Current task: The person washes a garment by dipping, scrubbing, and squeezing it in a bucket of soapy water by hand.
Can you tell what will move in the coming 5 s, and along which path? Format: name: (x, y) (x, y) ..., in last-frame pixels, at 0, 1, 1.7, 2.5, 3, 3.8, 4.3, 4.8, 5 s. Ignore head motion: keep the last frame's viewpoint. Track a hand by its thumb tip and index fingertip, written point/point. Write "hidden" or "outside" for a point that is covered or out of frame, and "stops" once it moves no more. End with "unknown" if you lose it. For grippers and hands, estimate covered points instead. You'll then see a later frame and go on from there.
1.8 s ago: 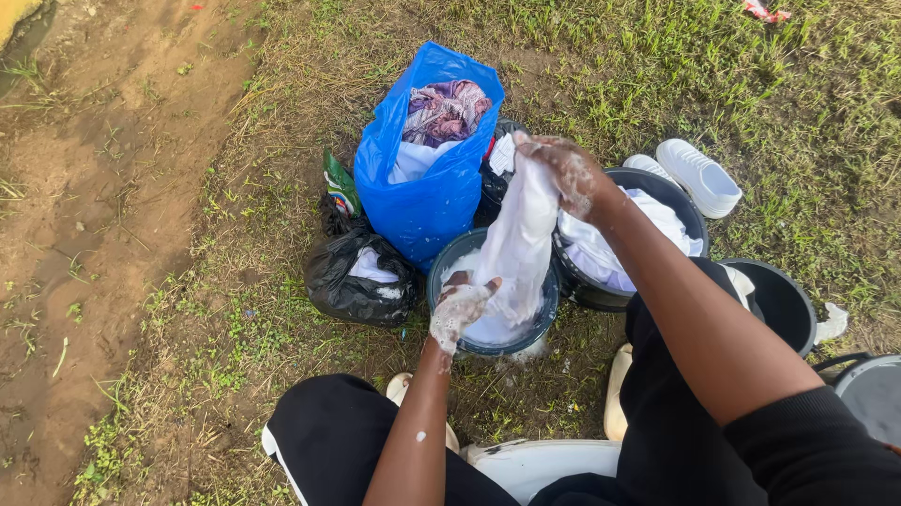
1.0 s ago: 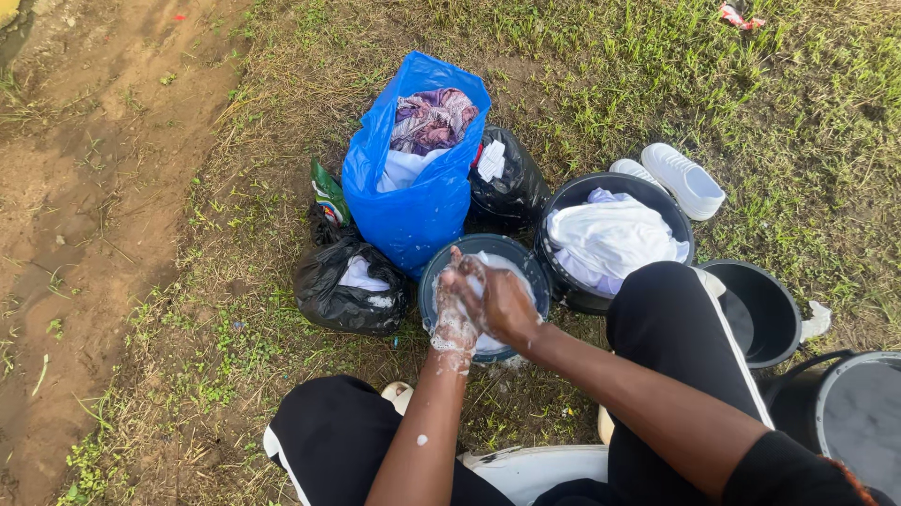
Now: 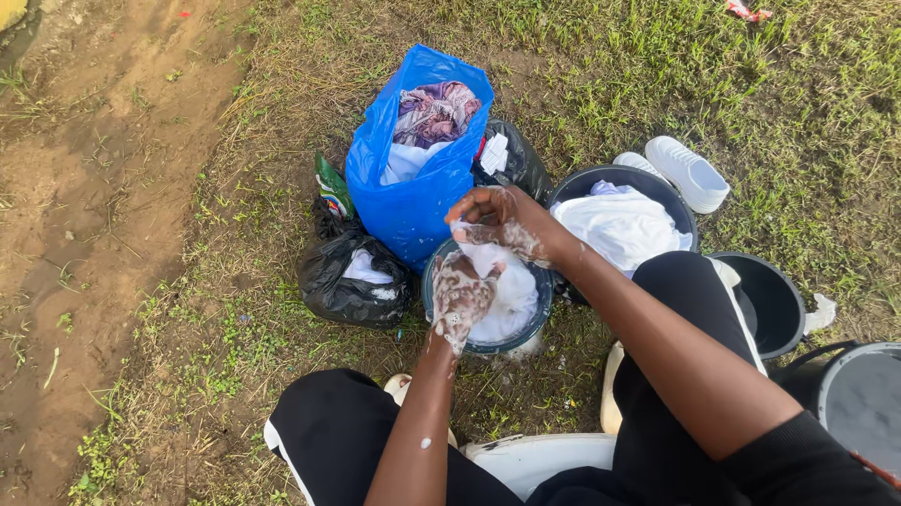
large white garment: (496, 278) (466, 267) (481, 287) (491, 278) (484, 277) (500, 262) (478, 289) (459, 302) (477, 283)
left hand: (482, 252)/(499, 258) (423, 227)/(433, 208) (463, 235)/(475, 238) (471, 244)/(476, 225) (481, 243)/(477, 213) (452, 238)/(458, 234) (420, 239)/(429, 235) (458, 244)/(472, 233) (461, 242)/(476, 236)
right hand: (462, 236)/(452, 224) (507, 263)/(507, 245) (490, 253)/(484, 246) (502, 269)/(508, 259) (491, 273)/(479, 246) (532, 212)/(508, 212) (498, 286)/(508, 253) (468, 292)/(466, 286) (498, 250)/(493, 266)

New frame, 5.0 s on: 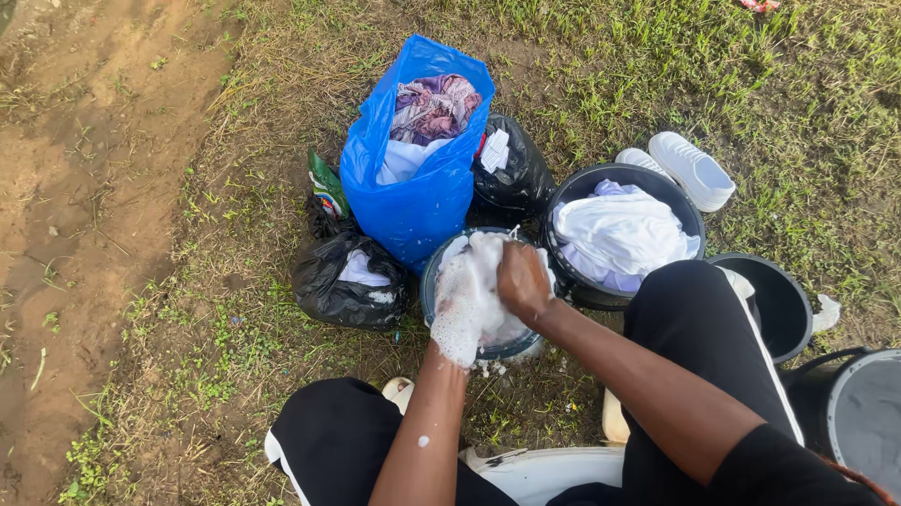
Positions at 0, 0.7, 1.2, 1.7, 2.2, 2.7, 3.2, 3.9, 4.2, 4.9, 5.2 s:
large white garment: (483, 285) (500, 284) (491, 287) (506, 265) (484, 307) (494, 292) (500, 273) (479, 292) (499, 278) (481, 255) (491, 245)
left hand: (467, 243)/(482, 238) (477, 264)/(486, 261) (480, 249)/(488, 241) (463, 243)/(472, 239) (477, 263)/(482, 257) (485, 254)/(488, 247) (436, 236)/(444, 230) (471, 252)/(482, 244) (457, 260)/(474, 233) (466, 268)/(464, 234) (439, 241)/(448, 221)
right hand: (505, 252)/(499, 268) (460, 231)/(472, 214) (516, 301)/(517, 300) (540, 222)/(528, 229) (487, 275)/(489, 258) (515, 270)/(514, 219) (521, 243)/(511, 236) (492, 278)/(499, 273) (504, 226)/(511, 229) (515, 301)/(511, 273) (522, 248)/(516, 228)

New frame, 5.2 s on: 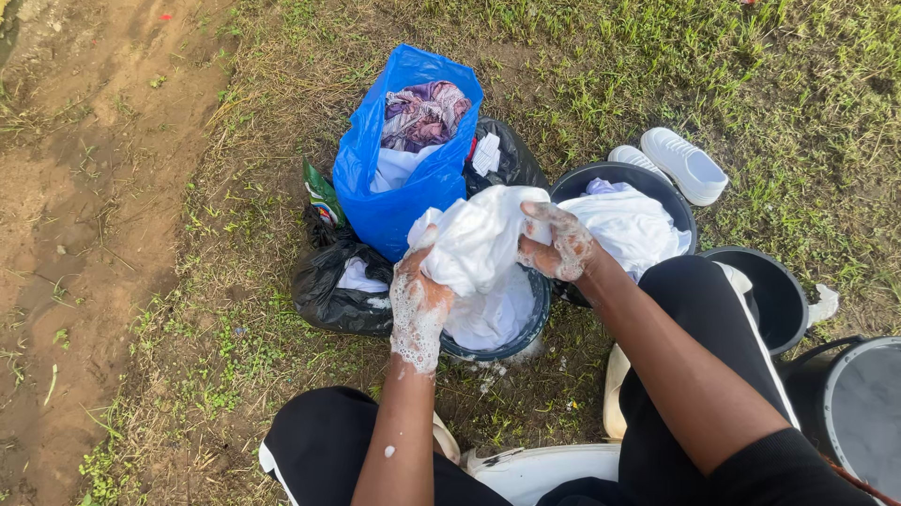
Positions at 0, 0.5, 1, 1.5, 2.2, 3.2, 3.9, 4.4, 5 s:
large white garment: (479, 246) (483, 275) (476, 282) (472, 278) (474, 282) (490, 295) (482, 267) (514, 308) (472, 277)
left hand: (425, 245)/(433, 225) (413, 230)/(433, 241) (455, 243)/(474, 248) (461, 260)/(479, 254) (460, 258)/(482, 250) (468, 269)/(464, 243) (506, 265)/(484, 239) (504, 278)/(515, 246) (500, 278)/(498, 253)
right hand: (510, 247)/(504, 227) (493, 249)/(485, 236) (488, 261)/(481, 271) (462, 263)/(472, 249) (495, 263)/(478, 278) (489, 277)/(491, 250) (504, 228)/(461, 191) (502, 254)/(456, 240) (522, 268)/(525, 254)

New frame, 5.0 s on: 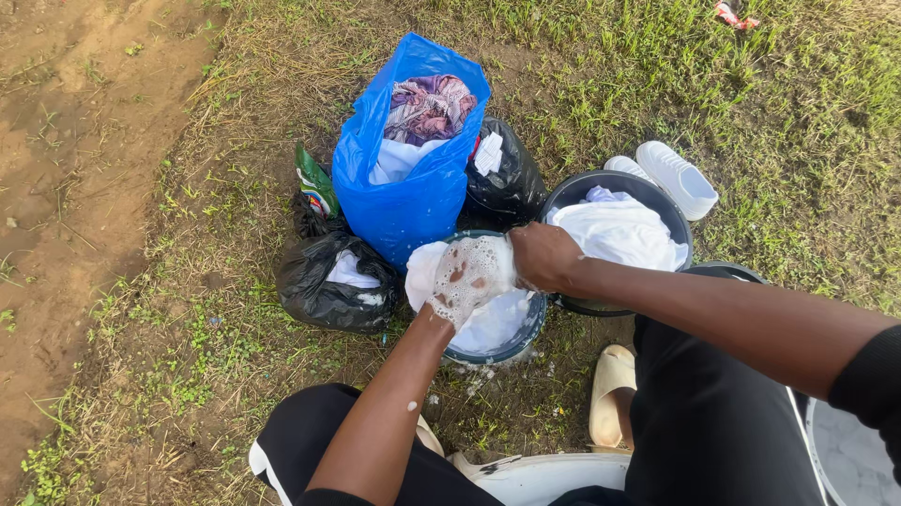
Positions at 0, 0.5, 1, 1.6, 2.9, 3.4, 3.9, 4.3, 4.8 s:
large white garment: (472, 274) (471, 238) (477, 241) (464, 229) (499, 240) (506, 205) (502, 226) (477, 220) (471, 202)
left hand: (501, 276)/(499, 251) (497, 231)/(489, 217) (511, 238)/(502, 230) (455, 209)/(449, 221) (486, 217)/(483, 204) (503, 255)/(505, 244) (513, 269)/(523, 256) (520, 283)/(521, 268) (502, 277)/(481, 252)
right hand: (523, 268)/(525, 254) (509, 281)/(510, 287) (508, 272)/(510, 276) (471, 305)/(484, 233) (493, 250)/(491, 242) (488, 219)/(483, 208) (511, 230)/(489, 227) (473, 226)/(468, 218) (465, 232)/(474, 209)

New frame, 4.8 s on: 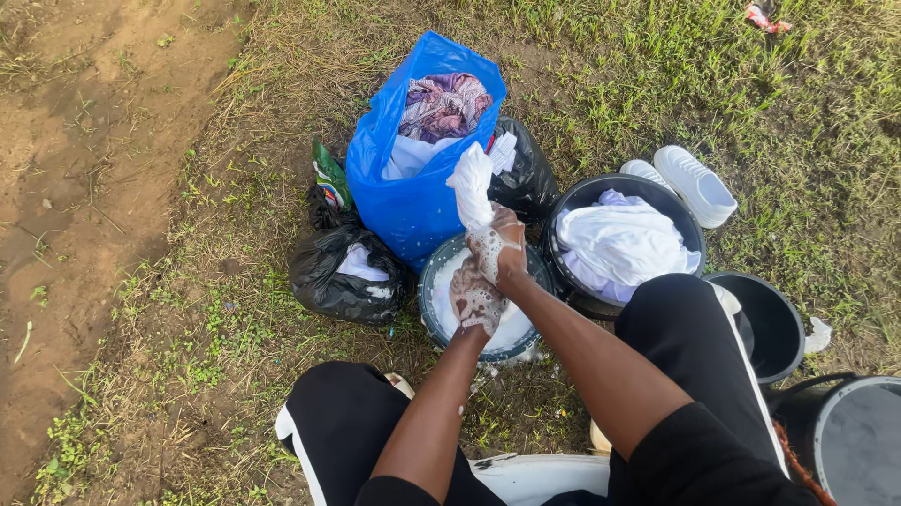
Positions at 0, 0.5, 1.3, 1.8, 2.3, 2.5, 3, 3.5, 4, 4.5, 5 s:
large white garment: (476, 204) (489, 215) (482, 178) (485, 168) (514, 163) (503, 178) (488, 191) (482, 198) (518, 191) (588, 232) (607, 242)
left hand: (505, 280)/(484, 253) (517, 267)/(509, 255) (507, 269)/(517, 262) (514, 264)/(499, 247) (500, 254)/(490, 239) (511, 252)/(506, 241) (503, 256)/(504, 252) (491, 259)/(478, 254) (508, 252)/(486, 244) (528, 236)/(521, 239) (509, 291)/(492, 282)
right hand: (468, 233)/(478, 211) (508, 222)/(477, 219) (459, 227)/(461, 207) (451, 228)/(467, 204) (472, 207)/(488, 205) (482, 206)/(501, 198) (498, 235)/(493, 243) (462, 257)/(472, 222) (479, 237)/(512, 204) (588, 224)/(605, 223) (518, 309)/(518, 287)

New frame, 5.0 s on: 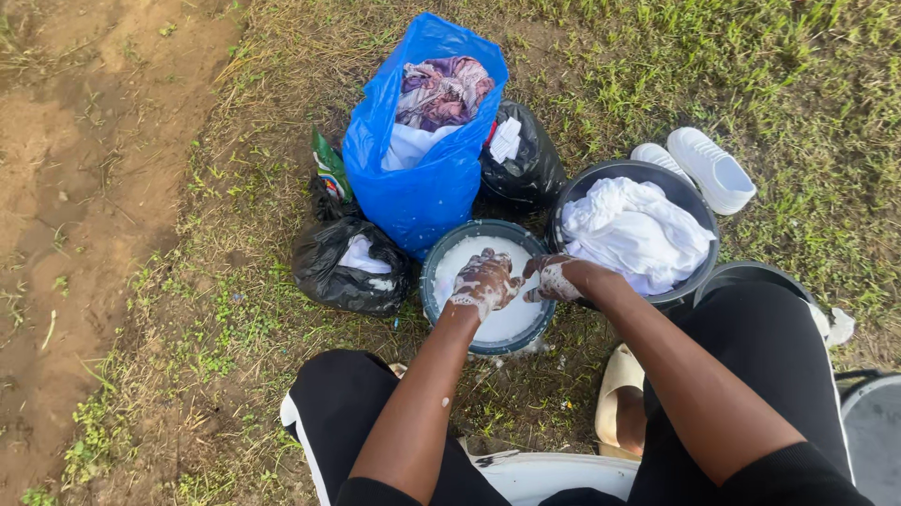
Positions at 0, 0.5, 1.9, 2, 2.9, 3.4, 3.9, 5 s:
small white cloth: hidden hidden (527, 339) (528, 338) (498, 327) (489, 291) (487, 250) (485, 291)
left hand: (521, 282)/(503, 273) (473, 288)/(455, 273) (462, 250)/(446, 234) (465, 249)/(449, 232) (470, 244)/(456, 226) (460, 264)/(449, 242) (479, 280)/(465, 259) (443, 267)/(445, 273)
right hand: (529, 300)/(530, 277) (479, 308)/(474, 288) (510, 332)/(516, 304) (512, 326)/(520, 302) (466, 318)/(478, 318) (521, 266)/(499, 277) (515, 210)/(506, 216) (525, 269)/(532, 259)

